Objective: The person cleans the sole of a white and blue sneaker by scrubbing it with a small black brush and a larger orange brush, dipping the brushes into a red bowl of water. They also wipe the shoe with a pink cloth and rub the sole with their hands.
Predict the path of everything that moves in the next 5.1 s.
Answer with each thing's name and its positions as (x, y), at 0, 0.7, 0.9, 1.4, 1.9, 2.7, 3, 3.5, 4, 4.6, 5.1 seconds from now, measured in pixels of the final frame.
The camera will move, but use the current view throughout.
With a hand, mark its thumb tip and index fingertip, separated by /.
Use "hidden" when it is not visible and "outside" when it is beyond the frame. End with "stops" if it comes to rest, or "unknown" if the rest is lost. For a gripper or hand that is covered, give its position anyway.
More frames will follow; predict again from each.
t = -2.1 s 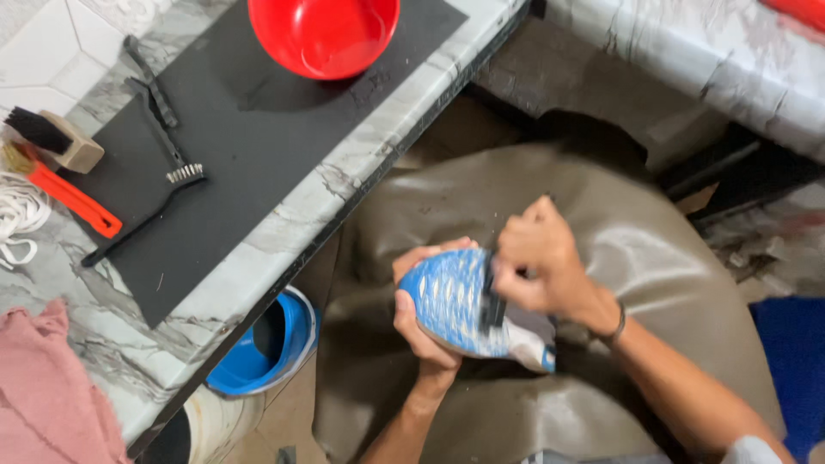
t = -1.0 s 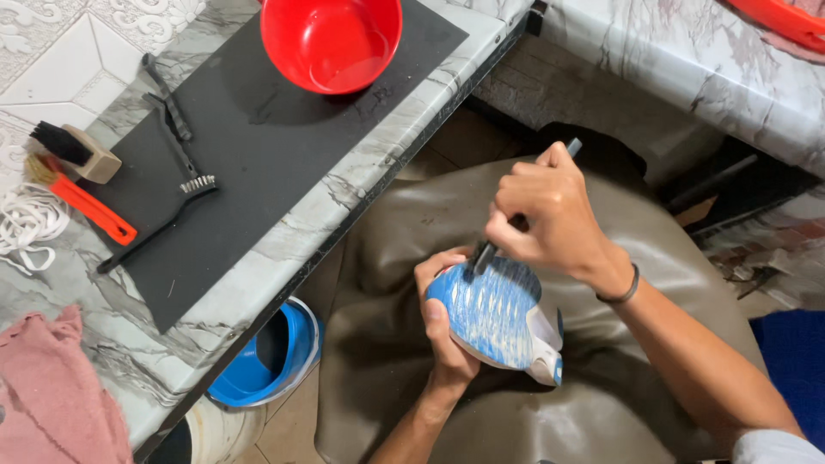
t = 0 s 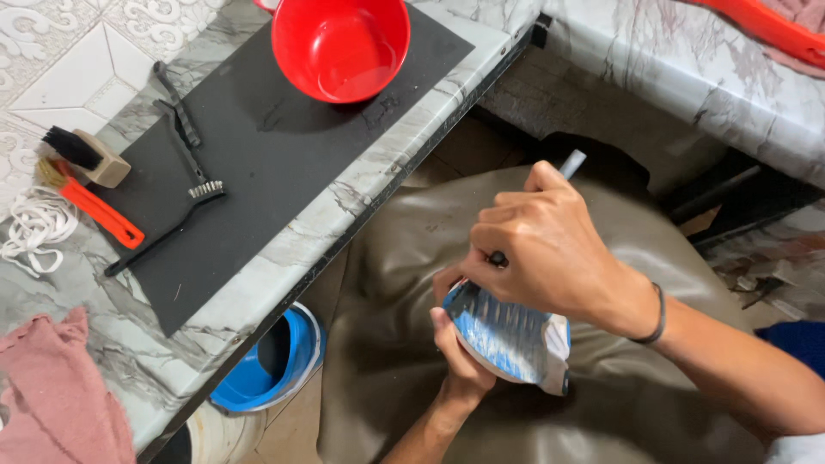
white and blue sneaker: (509, 335) (518, 341) (509, 333) (527, 355) (523, 336) (531, 339) (525, 331) (510, 313) (514, 309) (500, 304) (501, 301)
small black brush: (511, 245) (531, 248) (556, 240) (590, 265) (587, 289) (556, 299) (548, 293) (542, 313) (550, 286) (540, 302) (553, 301)
left hand: (440, 307)/(481, 269) (462, 320)/(498, 281) (445, 312)/(489, 279) (468, 343)/(514, 307) (468, 310)/(510, 284) (494, 248)/(523, 267) (481, 245)/(515, 262) (468, 236)/(504, 257) (464, 236)/(493, 246) (456, 235)/(485, 241) (452, 232)/(481, 239)
right hand: (460, 247)/(502, 267) (505, 232)/(538, 262) (529, 223)/(547, 251) (561, 240)/(598, 276) (565, 260)/(607, 291) (526, 281)/(561, 314) (512, 285)/(552, 312) (513, 302)/(547, 327) (532, 263)/(560, 293) (518, 293)/(545, 317) (530, 293)/(558, 316)

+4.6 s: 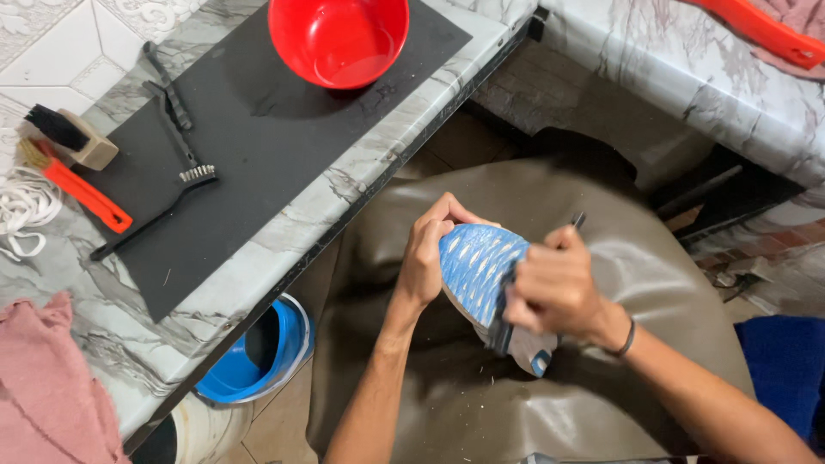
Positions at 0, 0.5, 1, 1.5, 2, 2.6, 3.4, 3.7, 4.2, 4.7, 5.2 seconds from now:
white and blue sneaker: (492, 291) (493, 289) (491, 290) (492, 287) (507, 295) (514, 295) (518, 306) (488, 271) (503, 307) (482, 271) (474, 294)
small black brush: (531, 290) (543, 290) (533, 291) (520, 288) outside (423, 35) stops
dusty pink terry cloth: (793, 21) (793, 21) (793, 21) (793, 21) (793, 21) outside (468, 235) (468, 316) (473, 266) (488, 333) (505, 259)
left hand: (450, 223)/(479, 229) (446, 220)/(474, 228) (447, 223)/(476, 229) (457, 227)/(490, 229) (450, 226)/(485, 235) (456, 224)/(491, 233) (435, 203)/(482, 183) (418, 201)/(461, 189) (458, 250)/(481, 192) (418, 195)/(452, 179) (417, 201)/(451, 184)
right hand: (510, 281)/(536, 305) (522, 282)/(548, 305) (510, 286)/(538, 308) (485, 293)/(519, 309) (480, 22)/outside (809, 23)/outside (481, 215)/(463, 187) (505, 346)/(479, 330) (503, 328)/(475, 296) (522, 353)/(496, 340) (521, 308)/(500, 284)

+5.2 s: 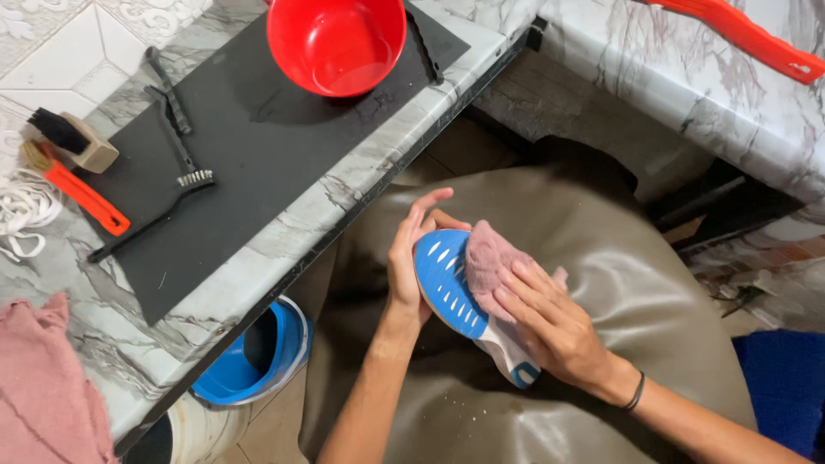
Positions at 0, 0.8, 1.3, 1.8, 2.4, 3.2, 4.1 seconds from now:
white and blue sneaker: (470, 304) (476, 278) (499, 333) (490, 296) (481, 279) (484, 320) (480, 313)
dusty pink terry cloth: (500, 271) (471, 311) (487, 238) (471, 273) (485, 320) (472, 235) (771, 46)
left hand: (415, 210)/(450, 193) (401, 205)/(450, 195) (441, 207)/(483, 199) (414, 212)/(441, 185) (411, 207)/(461, 195) (409, 209)/(465, 196) (469, 248)/(467, 224)
right hand: (516, 320)/(496, 296) (496, 376)/(471, 360) (492, 325)/(463, 281) (478, 329)/(463, 323) (477, 361)/(447, 347) (473, 258)/(455, 235) (754, 73)/(756, 51)

